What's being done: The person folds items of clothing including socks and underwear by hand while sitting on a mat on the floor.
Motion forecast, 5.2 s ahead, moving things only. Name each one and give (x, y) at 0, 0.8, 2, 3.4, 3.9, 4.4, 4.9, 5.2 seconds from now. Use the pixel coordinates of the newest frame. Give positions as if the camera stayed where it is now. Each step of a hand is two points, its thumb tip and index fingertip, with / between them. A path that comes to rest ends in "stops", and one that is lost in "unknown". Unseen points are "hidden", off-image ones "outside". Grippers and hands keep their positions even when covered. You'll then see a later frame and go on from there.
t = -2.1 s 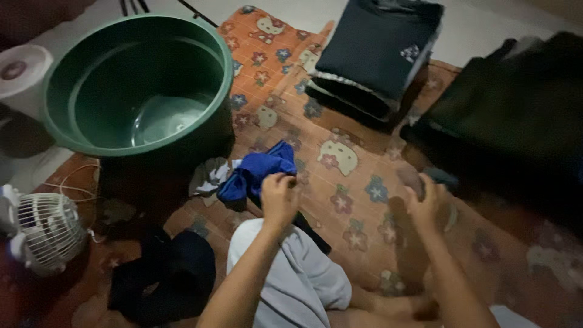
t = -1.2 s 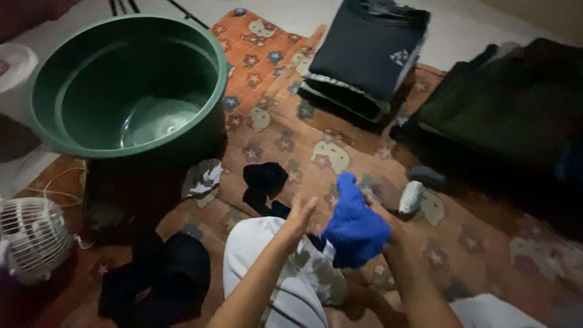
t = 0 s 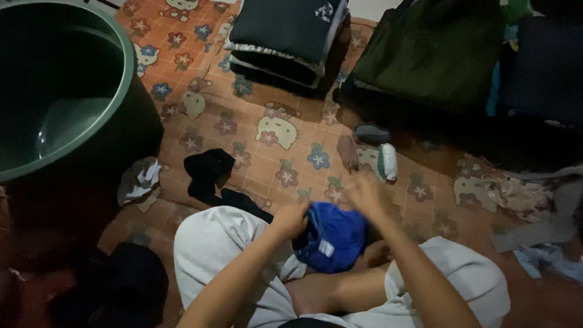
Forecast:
blue underwear: (332, 237) (333, 221) (348, 242) (341, 203) (347, 165) (333, 200) (332, 190) (333, 187)
left hand: (306, 217)/(310, 206) (299, 182)/(312, 190) (301, 232)/(317, 228) (267, 182)/(267, 163) (280, 180)/(291, 164) (286, 220)/(289, 202) (280, 194)/(285, 188) (286, 196)/(286, 187)
right hand: (349, 188)/(354, 177) (370, 201)/(367, 192) (383, 207)/(376, 209) (418, 196)/(414, 180) (427, 204)/(415, 187) (384, 242)/(377, 229) (389, 213)/(383, 206) (399, 207)/(394, 198)

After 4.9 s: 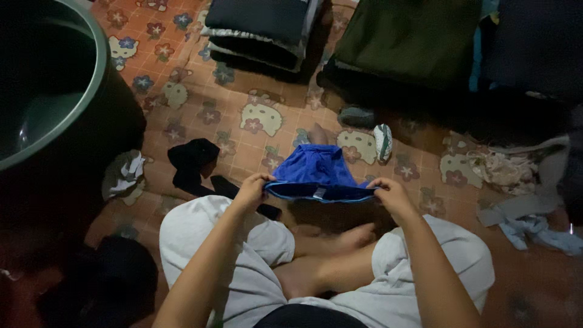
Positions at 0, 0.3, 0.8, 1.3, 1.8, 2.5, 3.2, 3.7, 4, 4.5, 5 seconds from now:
blue underwear: (319, 175) (320, 172) (321, 198) (335, 165) (337, 174) (327, 180) (255, 139) (315, 159) (320, 141) (307, 165) (310, 169)
left hand: (268, 181)/(273, 175) (272, 182)/(272, 174) (257, 176)/(262, 175) (271, 155)/(258, 151) (270, 191)/(267, 184) (291, 202)/(292, 194) (218, 112)/(214, 113) (290, 171)/(288, 169) (275, 117)/(271, 115) (265, 194)/(266, 190) (270, 190)/(264, 192)
right hand: (375, 193)/(369, 187) (384, 187)/(379, 179) (396, 199)/(391, 186) (407, 159)/(407, 153) (410, 201)/(398, 193) (396, 185)/(391, 181) (315, 143)/(308, 140) (363, 138)/(360, 131) (390, 125)/(383, 119) (373, 190)/(361, 184) (362, 190)/(362, 185)

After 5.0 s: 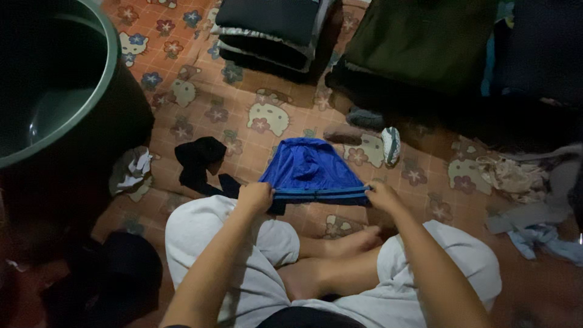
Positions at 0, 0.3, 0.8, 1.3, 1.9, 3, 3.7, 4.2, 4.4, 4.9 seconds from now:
blue underwear: (313, 171) (311, 170) (306, 169) (311, 175) (311, 175) (312, 182) (303, 178) (296, 181) (304, 178) (321, 189)
left hand: (274, 191)/(267, 193) (278, 186)/(278, 180) (288, 197)/(289, 192) (285, 189)/(280, 187) (293, 197)/(295, 190) (306, 206)/(302, 190) (293, 180)/(303, 177) (297, 192)/(298, 185) (296, 187)/(296, 179) (321, 201)/(317, 192)
right hand: (365, 193)/(365, 188) (361, 197)/(352, 180) (342, 199)/(341, 193) (345, 190)/(342, 182) (336, 196)/(333, 185) (332, 199)/(327, 188) (322, 195)/(312, 172) (318, 212)/(314, 179) (327, 216)/(333, 196) (331, 197)/(340, 190)

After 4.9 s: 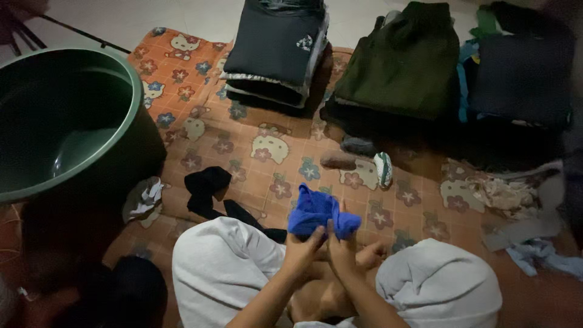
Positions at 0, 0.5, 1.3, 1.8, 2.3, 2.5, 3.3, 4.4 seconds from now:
blue underwear: (319, 215) (321, 212) (333, 228) (326, 231) (313, 237) (315, 235) (329, 237) (328, 238)
left hand: (318, 226)/(315, 219) (318, 234)/(311, 211) (318, 222)/(326, 217) (319, 232)/(320, 224) (304, 221)/(325, 224) (314, 226)/(327, 224) (322, 245)/(325, 230) (331, 255)/(326, 225)
right hand: (329, 223)/(337, 217) (323, 230)/(338, 198) (347, 228)/(329, 220) (332, 225)/(335, 216) (298, 263)/(313, 211) (311, 253)/(322, 211) (327, 251)/(324, 230) (336, 245)/(332, 222)

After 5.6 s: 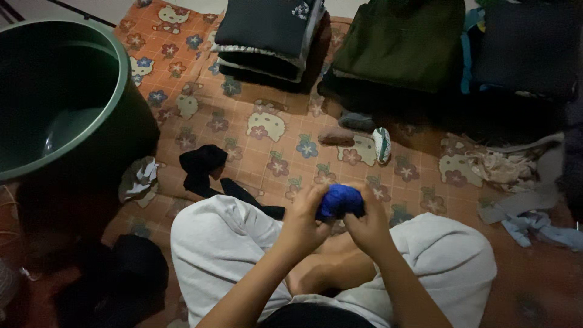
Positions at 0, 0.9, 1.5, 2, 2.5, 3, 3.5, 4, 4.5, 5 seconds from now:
blue underwear: (342, 201) (347, 194) (342, 189) (348, 199) (337, 197) (339, 199) (338, 192) (336, 203) (340, 211) (338, 197)
left hand: (332, 219)/(328, 186) (342, 216)/(323, 183) (326, 206)/(319, 195) (334, 223)/(332, 187) (324, 207)/(318, 177) (323, 214)/(331, 185) (323, 203)/(326, 175) (324, 223)/(319, 198) (321, 232)/(323, 200) (323, 223)/(317, 217)
right hand: (349, 213)/(346, 185) (361, 202)/(363, 179) (352, 197)/(365, 176) (368, 221)/(372, 181) (345, 218)/(362, 193) (348, 217)/(352, 185) (348, 201)/(359, 185) (357, 211)/(351, 183) (363, 217)/(347, 196) (344, 211)/(351, 193)

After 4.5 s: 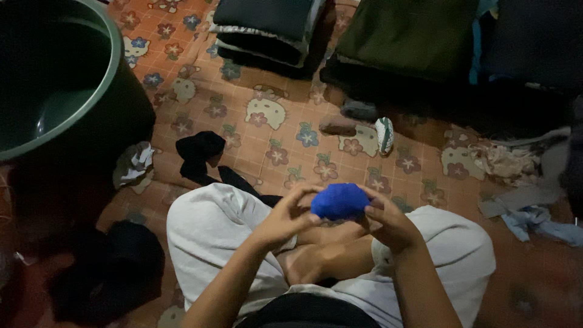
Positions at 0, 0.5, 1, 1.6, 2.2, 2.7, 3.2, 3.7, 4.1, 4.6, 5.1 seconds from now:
blue underwear: (340, 201) (338, 187) (327, 196) (331, 189) (339, 191) (330, 195) (330, 216) (340, 208) (337, 204) (356, 177) (352, 129)
left hand: (320, 222)/(323, 190) (322, 213)/(316, 207) (314, 217)/(313, 192) (323, 204)/(311, 193) (341, 213)/(319, 205) (320, 216)/(312, 185) (319, 227)/(328, 195) (325, 224)/(324, 201) (329, 216)/(321, 203) (319, 200)/(316, 185) (192, 180)/(185, 172)
right hand: (363, 208)/(347, 186) (344, 201)/(351, 183) (341, 209)/(341, 185) (336, 201)/(347, 196) (354, 194)/(363, 194) (344, 208)/(346, 180) (342, 237)/(334, 200) (344, 223)/(342, 190) (339, 216)/(338, 187) (352, 182)/(361, 160) (319, 170)/(317, 157)

